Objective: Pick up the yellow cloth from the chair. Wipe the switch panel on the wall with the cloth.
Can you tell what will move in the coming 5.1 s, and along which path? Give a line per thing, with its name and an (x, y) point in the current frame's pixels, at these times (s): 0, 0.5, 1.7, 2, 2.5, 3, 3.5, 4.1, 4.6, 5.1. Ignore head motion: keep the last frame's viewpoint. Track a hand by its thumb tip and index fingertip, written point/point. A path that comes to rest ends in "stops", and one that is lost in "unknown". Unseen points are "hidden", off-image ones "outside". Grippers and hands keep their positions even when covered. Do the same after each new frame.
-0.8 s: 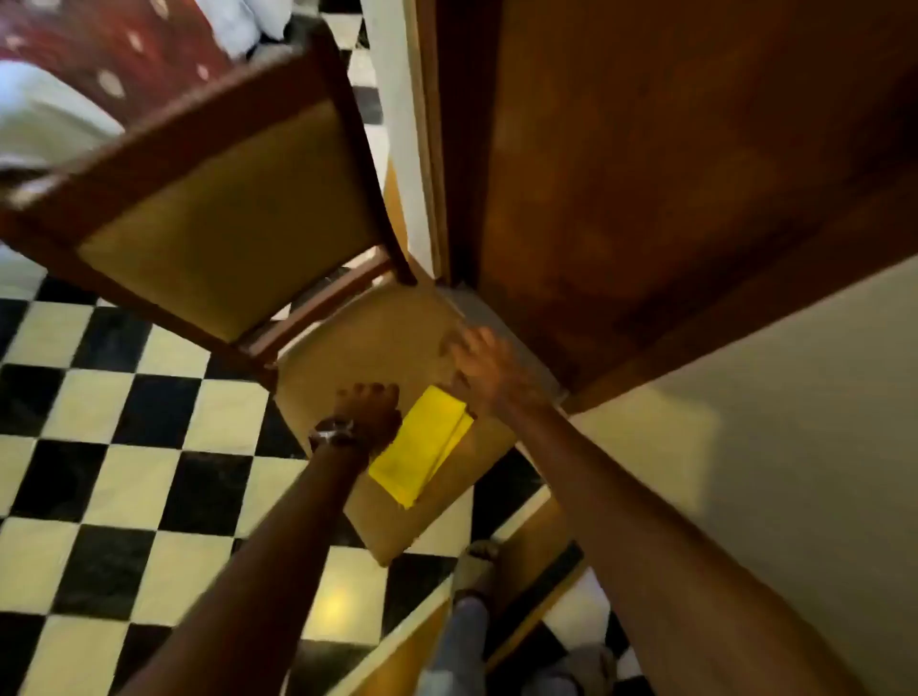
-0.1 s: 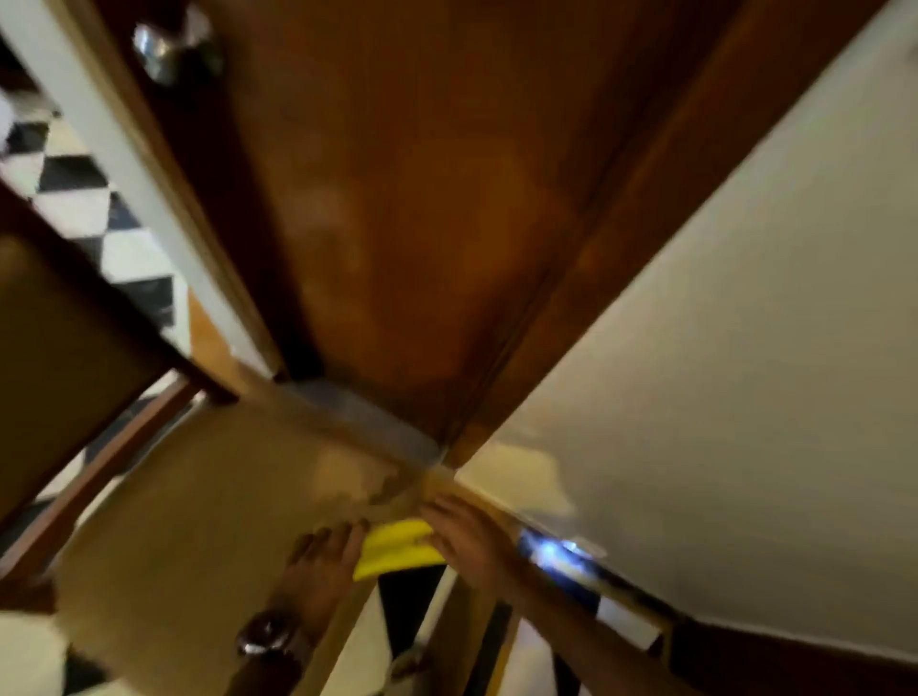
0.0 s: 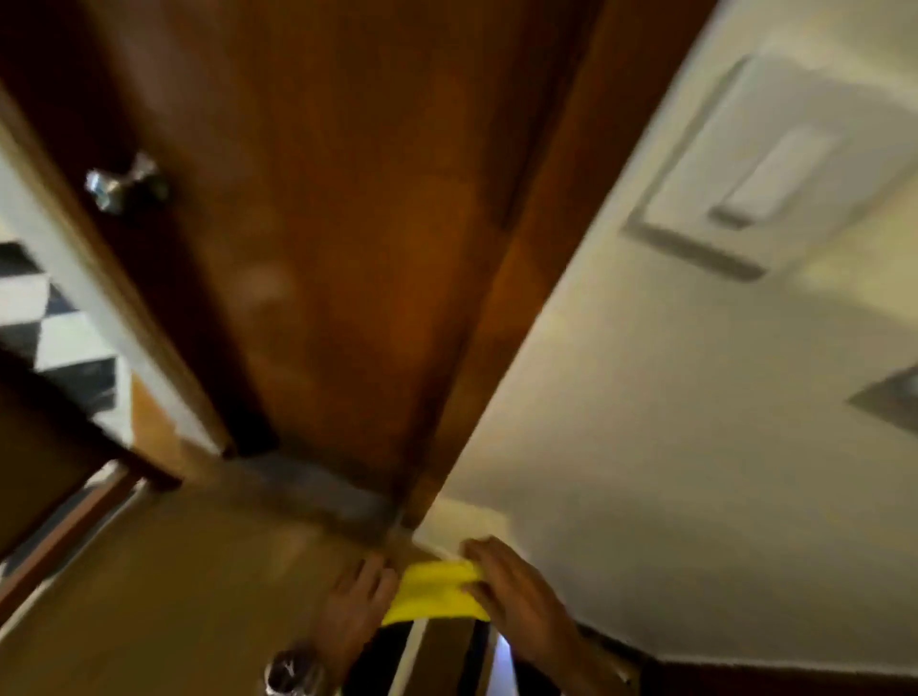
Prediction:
yellow cloth: (436, 591) outside outside outside outside outside outside outside outside outside
left hand: (375, 605)/(391, 570) outside unknown
right hand: (462, 595)/(459, 570) outside outside outside outside outside outside outside outside outside

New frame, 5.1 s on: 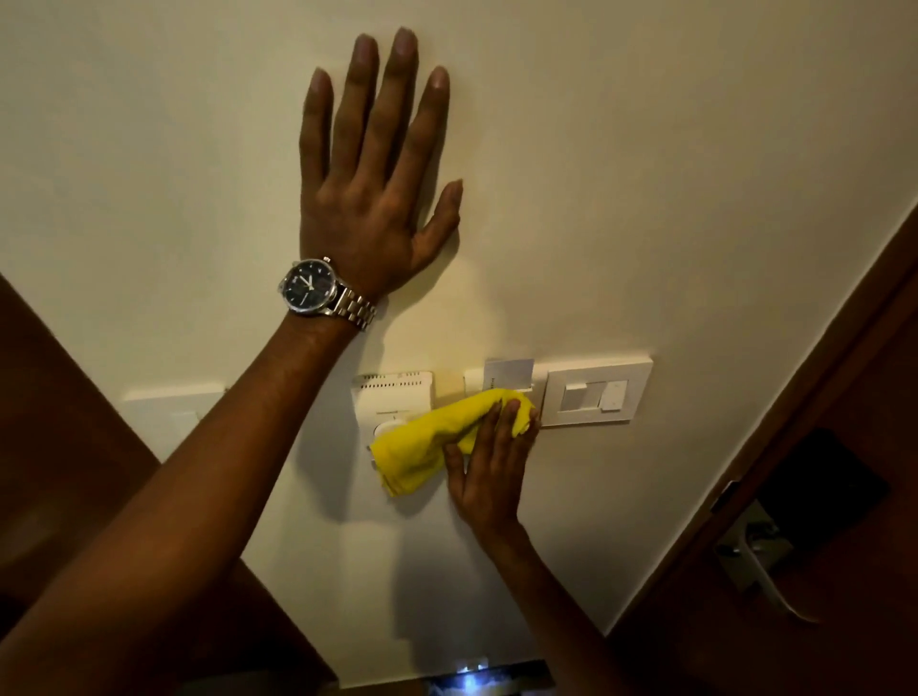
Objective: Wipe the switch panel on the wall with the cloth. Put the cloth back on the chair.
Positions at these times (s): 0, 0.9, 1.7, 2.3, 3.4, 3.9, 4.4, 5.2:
yellow cloth: (445, 436) (437, 442) (472, 429) (476, 429) (429, 442) (481, 455) (470, 503) outside
left hand: (442, 160)/(405, 65) (443, 159)/(406, 61) (442, 165)/(398, 70) (447, 162)/(406, 61) (447, 165)/(407, 65) (452, 160)/(413, 61) (445, 464)/(427, 421) outside
right hand: (455, 438)/(504, 400) (457, 432)/(487, 390) (489, 435)/(526, 392) (474, 431)/(529, 381) (444, 447)/(481, 397) (482, 448)/(533, 403) (505, 482)/(505, 450) outside

